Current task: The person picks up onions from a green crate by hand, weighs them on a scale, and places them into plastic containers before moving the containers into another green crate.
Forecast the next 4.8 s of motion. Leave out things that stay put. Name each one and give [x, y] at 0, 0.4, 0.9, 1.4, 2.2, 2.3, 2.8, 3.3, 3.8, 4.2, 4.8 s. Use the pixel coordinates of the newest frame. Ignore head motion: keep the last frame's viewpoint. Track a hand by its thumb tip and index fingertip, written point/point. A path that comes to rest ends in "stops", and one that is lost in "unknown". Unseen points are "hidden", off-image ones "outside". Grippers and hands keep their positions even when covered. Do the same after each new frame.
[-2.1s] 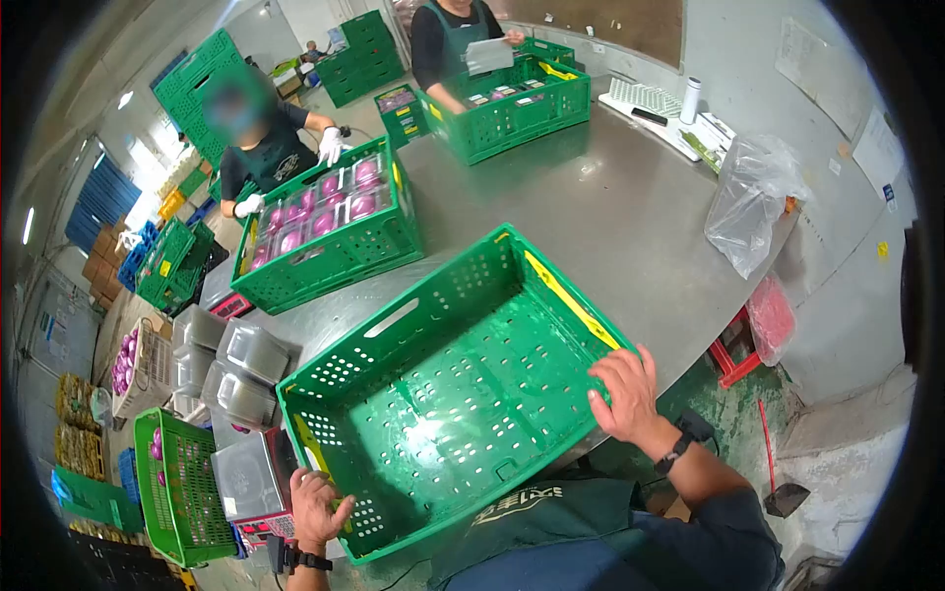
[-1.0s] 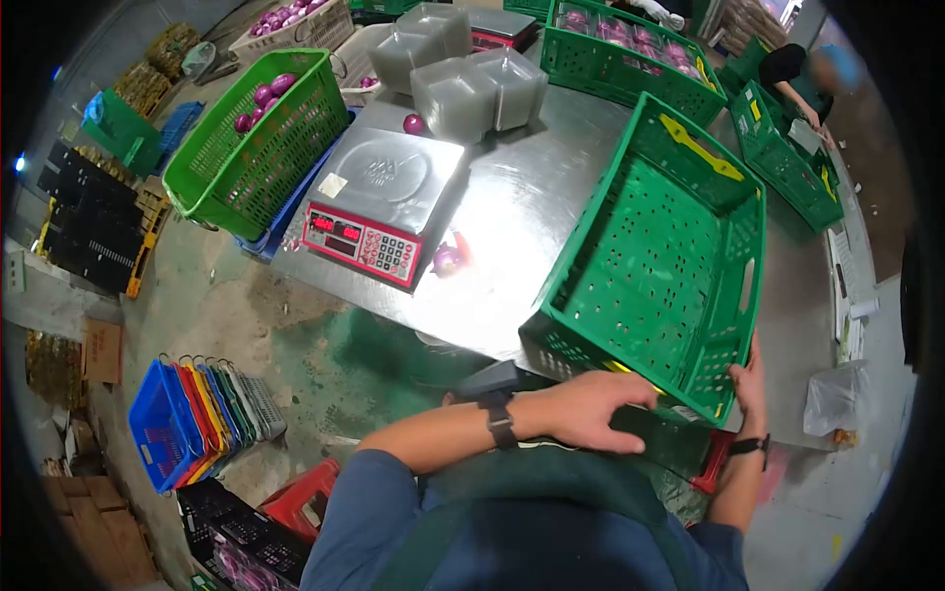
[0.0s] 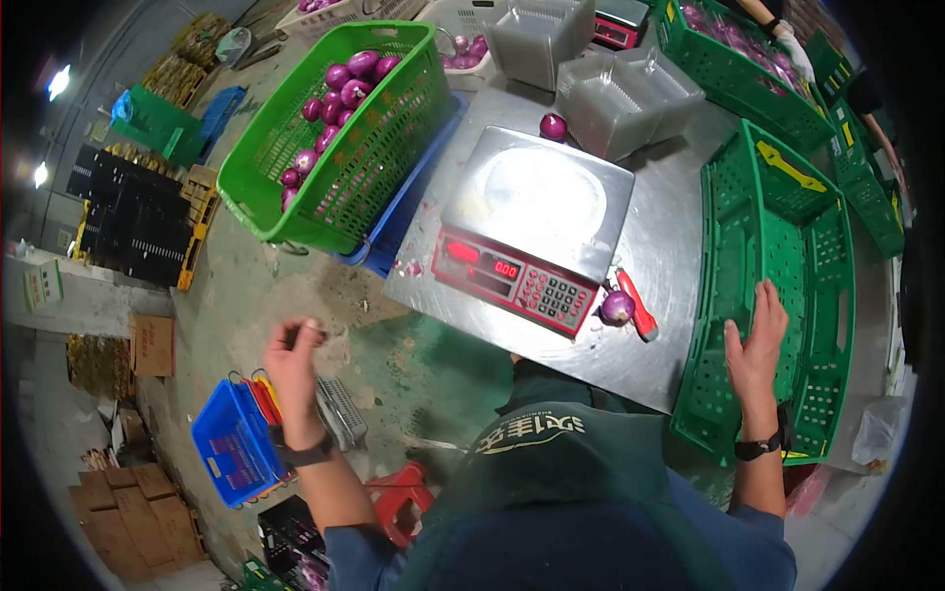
clear plastic clamshell container: hidden hidden [613, 92] [617, 97] [539, 188] [513, 172] [526, 179] [526, 179] [526, 179] [526, 179] [504, 184]
red onion: hidden hidden hidden hidden [340, 72] [351, 67] [439, 111] [505, 140] [510, 166] [516, 176] [521, 175]
red onion: hidden hidden hidden hidden hidden hidden hidden [349, 85] [410, 134] [471, 183] [471, 181]
left hand: [311, 322]/[311, 321] [260, 134]/[255, 142] [310, 124]/[305, 125] [370, 116]/[374, 90] [326, 57]/[340, 60] [336, 49]/[355, 54] [378, 80]/[372, 81] [334, 70]/[351, 71] [406, 158]/[419, 108] [473, 197]/[473, 153] [423, 192]/[435, 193]
right hand: [737, 327]/[762, 285] [742, 325]/[756, 296] [704, 311]/[728, 304] [580, 87]/[597, 96] [440, 218]/[458, 185] [399, 180]/[434, 126] [413, 110]/[465, 90] [476, 143]/[526, 126] [496, 187]/[520, 138] [515, 186]/[541, 156] [556, 223]/[561, 165]

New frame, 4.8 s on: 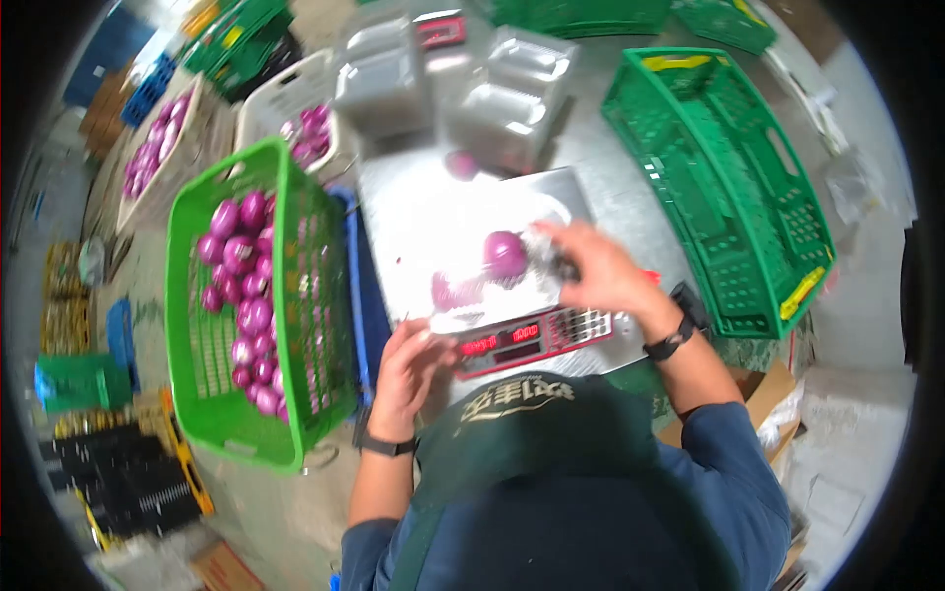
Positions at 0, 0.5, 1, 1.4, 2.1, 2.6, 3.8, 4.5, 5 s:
clear plastic clamshell container: [480, 266] [505, 242] [704, 77] [708, 131] [699, 100] stops
clear plastic clamshell container: hidden hidden hidden hidden [515, 87] [515, 87] [481, 237] [500, 244] [500, 244]
red onion: [505, 254] [537, 226] [729, 64] [720, 118] [704, 90] [699, 99] stops
red onion: [456, 290] [491, 271] [705, 94] [705, 138] [694, 105] [697, 114] stops
small red onion: hidden hidden hidden hidden hidden hidden [248, 339] [351, 269] [422, 258]
left hand: [422, 335]/[429, 324] [474, 314]/[460, 313] [397, 278]/[387, 273] [315, 343]/[283, 361] [310, 350]/[283, 371] [316, 356]/[295, 341] [251, 343]/[236, 329] [262, 344]/[260, 322] [267, 361]/[264, 327]
right hand: [566, 278]/[539, 222] [580, 263]/[588, 235] [751, 81]/[759, 85] [725, 114]/[741, 124] [688, 100]/[700, 91] [608, 96]/[602, 83] [432, 329]/[424, 296] [335, 280]/[348, 239] [406, 265]/[423, 225]

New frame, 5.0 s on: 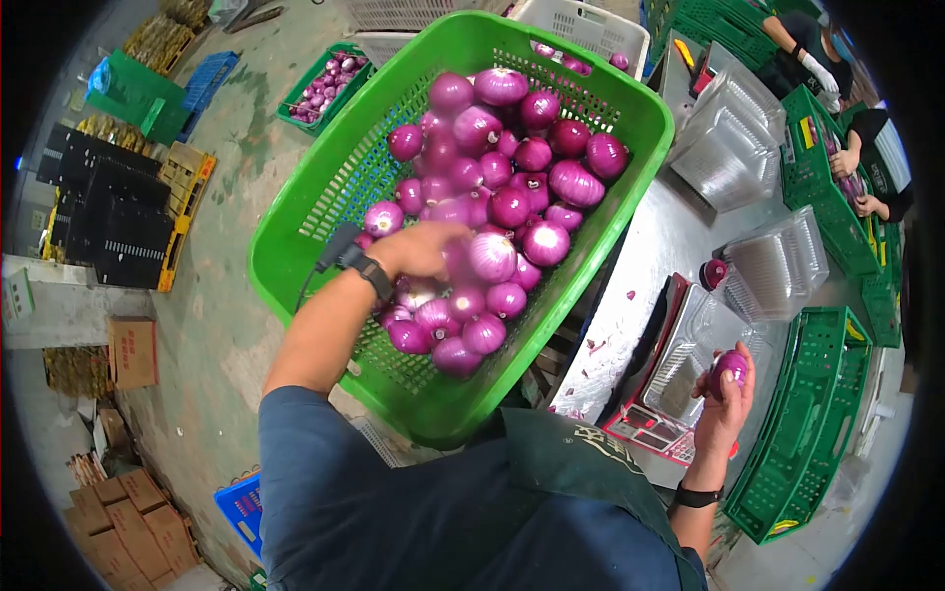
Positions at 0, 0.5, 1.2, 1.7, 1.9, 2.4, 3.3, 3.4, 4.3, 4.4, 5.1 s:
clear plastic clamshell container: [697, 355] [697, 355] [697, 355] [697, 355] [697, 355] [697, 355] [697, 362] [702, 375] [793, 394] [826, 384] [818, 403]
small red onion: [729, 371] [745, 377] [751, 407] [716, 429] [722, 429] [719, 435] [715, 433] [715, 433] [822, 443] [843, 435] [827, 413]
oval red onion: [405, 142] [406, 141] [622, 169] [739, 391] [737, 397] [730, 396] [722, 399] [722, 399] [821, 406] [848, 399] [829, 401]
small red onion: hidden hidden [606, 259] [680, 347] [695, 369] [718, 404] [691, 412] [691, 412] [799, 438] [828, 426] [817, 413]
left hand: [442, 274]/[468, 237] [402, 126]/[396, 160] [609, 182]/[621, 163] [723, 415]/[752, 372] [716, 415]/[752, 383] [711, 412]/[743, 388] [671, 416]/[666, 394] [673, 426]/[671, 407] [747, 443]/[754, 426] [756, 435]/[765, 419] [565, 375]/[504, 375]
right hand: [729, 373]/[739, 343] [746, 377]/[756, 351] [736, 412]/[765, 395] [707, 445]/[729, 419] [716, 444]/[736, 421] [713, 453]/[731, 429] [763, 372]/[768, 355] [762, 400]/[781, 371] [818, 446]/[825, 434] [842, 433]/[848, 429] [836, 409]/[836, 422]

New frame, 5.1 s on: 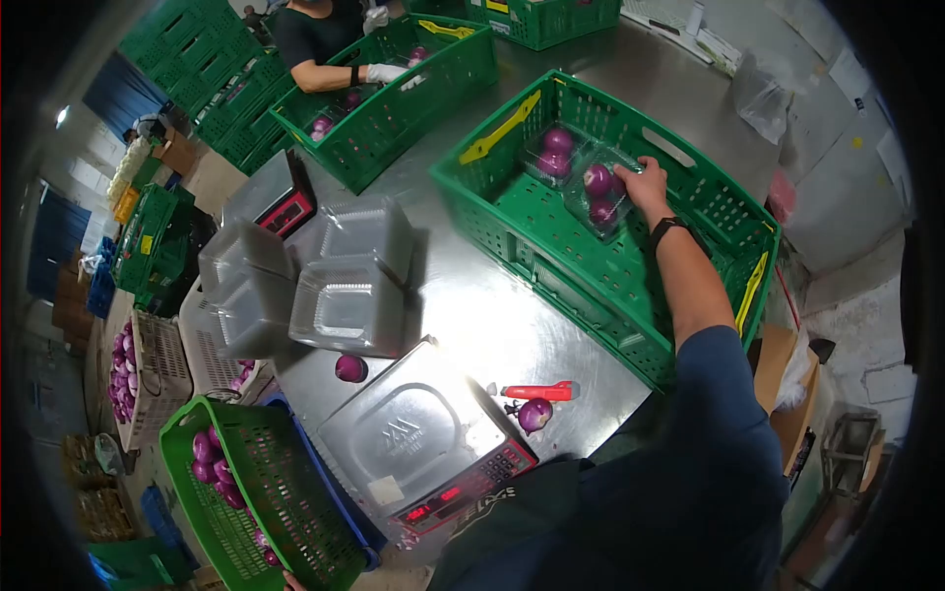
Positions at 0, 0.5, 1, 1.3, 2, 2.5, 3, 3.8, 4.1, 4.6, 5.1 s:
dark green crate with yellow handles: [608, 222] [608, 222] [600, 233] [601, 256] [580, 287] stops
clear plastic clamshell container: [351, 273] [351, 273] [351, 273] [351, 273] [351, 273] [340, 280] [385, 396] [399, 427] stops
small red onion: [602, 213] [602, 202] [595, 222] [587, 242] hidden hidden hidden hidden hidden hidden hidden
red onion: hidden hidden hidden hidden hidden [265, 517] [252, 526] [294, 505] [348, 481] [378, 465] [388, 478]
pale red onion: hidden hidden hidden hidden hidden [333, 569] [333, 569] [333, 569] [336, 570] [243, 553] [372, 493]
left hand: [286, 573]/[294, 583] [281, 567]/[292, 578] [285, 570]/[293, 566] [279, 567]/[298, 567] [258, 571]/[256, 568] [253, 519]/[252, 523] [235, 525]/[242, 516] [249, 537]/[249, 533] [325, 569]/[312, 547] [234, 564]/[231, 538] [371, 519]/[348, 498]
right hand: [614, 169]/[642, 161] [606, 188]/[632, 156] [537, 244]/[555, 250] [589, 297]/[606, 292] [350, 367]/[346, 342] [312, 329]/[331, 316] [357, 444]/[355, 432] [269, 528]/[270, 492] [319, 493]/[321, 478] [355, 499]/[353, 454] [393, 502]/[356, 480]

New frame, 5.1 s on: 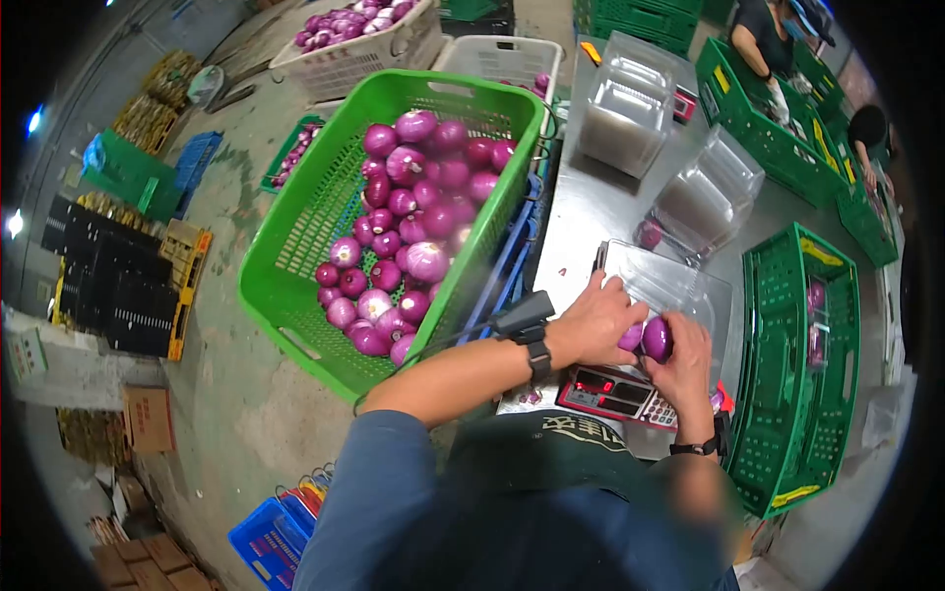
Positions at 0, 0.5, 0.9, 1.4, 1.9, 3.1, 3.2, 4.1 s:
clear plastic clamshell container: [660, 303] [660, 303] [660, 303] [660, 303] [660, 303] [659, 317] [660, 318] [643, 360]
red onion: [657, 338] [670, 345] [670, 345] [670, 345] [672, 360] [676, 372] [676, 372] [662, 378]
pointed red onion: hidden hidden [377, 222] [425, 183] [684, 317] [669, 333] [674, 333] [659, 347]
left hand: [625, 355]/[636, 320] [431, 141]/[417, 135] [394, 223]/[371, 208] [425, 173]/[432, 163] [688, 342]/[683, 301] [662, 320]/[655, 307] [661, 318]/[656, 299] [601, 363]/[596, 359]
right hand: [654, 360]/[668, 315] [695, 340]/[711, 322] [715, 350]/[727, 342] [691, 335]/[705, 319] [670, 376]/[689, 344] [701, 365]/[713, 354] [712, 346]/[719, 338] [683, 401]/[688, 373]

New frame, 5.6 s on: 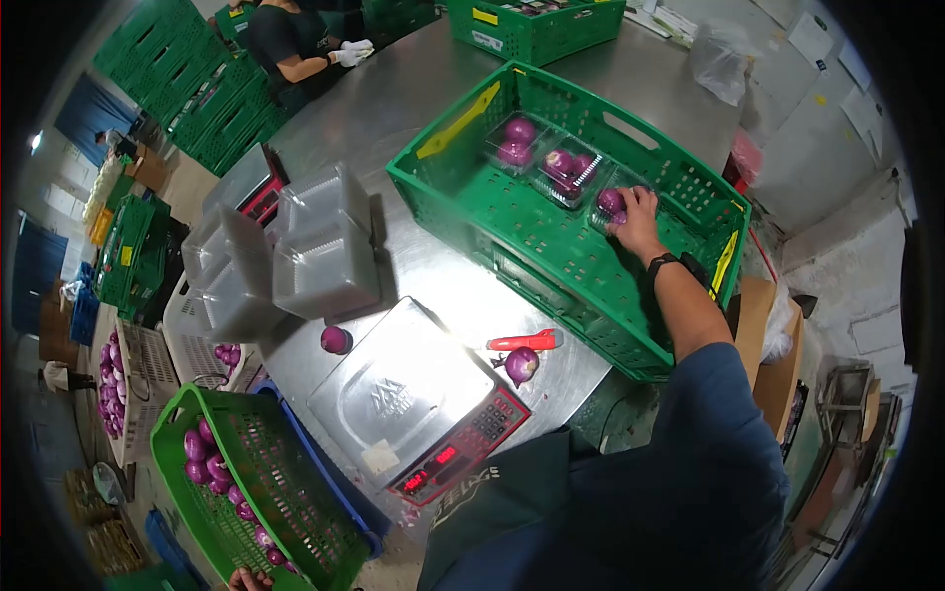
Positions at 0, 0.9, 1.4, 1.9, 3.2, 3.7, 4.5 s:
clear plastic clamshell container: [617, 207] [606, 225] stops
clear plastic clamshell container: [322, 239] [322, 239] [326, 251] [372, 386] [371, 399] [371, 399] [361, 389]
red onion: [626, 216] hidden hidden hidden hidden [602, 255] [602, 255]
pointed red onion: [610, 201] hidden hidden hidden hidden [576, 247] [576, 247]
large streaked red onion: hidden [271, 519] [277, 514] [217, 526] [356, 419] [354, 430] [385, 424]
round red onion: hidden [282, 476] [282, 476] [282, 476] [215, 513] [304, 497] [362, 460]
left hand: [239, 570]/[244, 571] [271, 534]/[255, 519] [290, 520]/[266, 501] [198, 528]/[214, 512] [215, 523]/[206, 495] [329, 519]/[283, 483] [369, 493]/[359, 478]
right hand: [610, 231]/[619, 191] [414, 329]/[410, 304] [310, 290]/[323, 276] [396, 457]/[386, 445] [344, 438]/[344, 394] [365, 457]/[329, 414] [361, 366]/[366, 326]

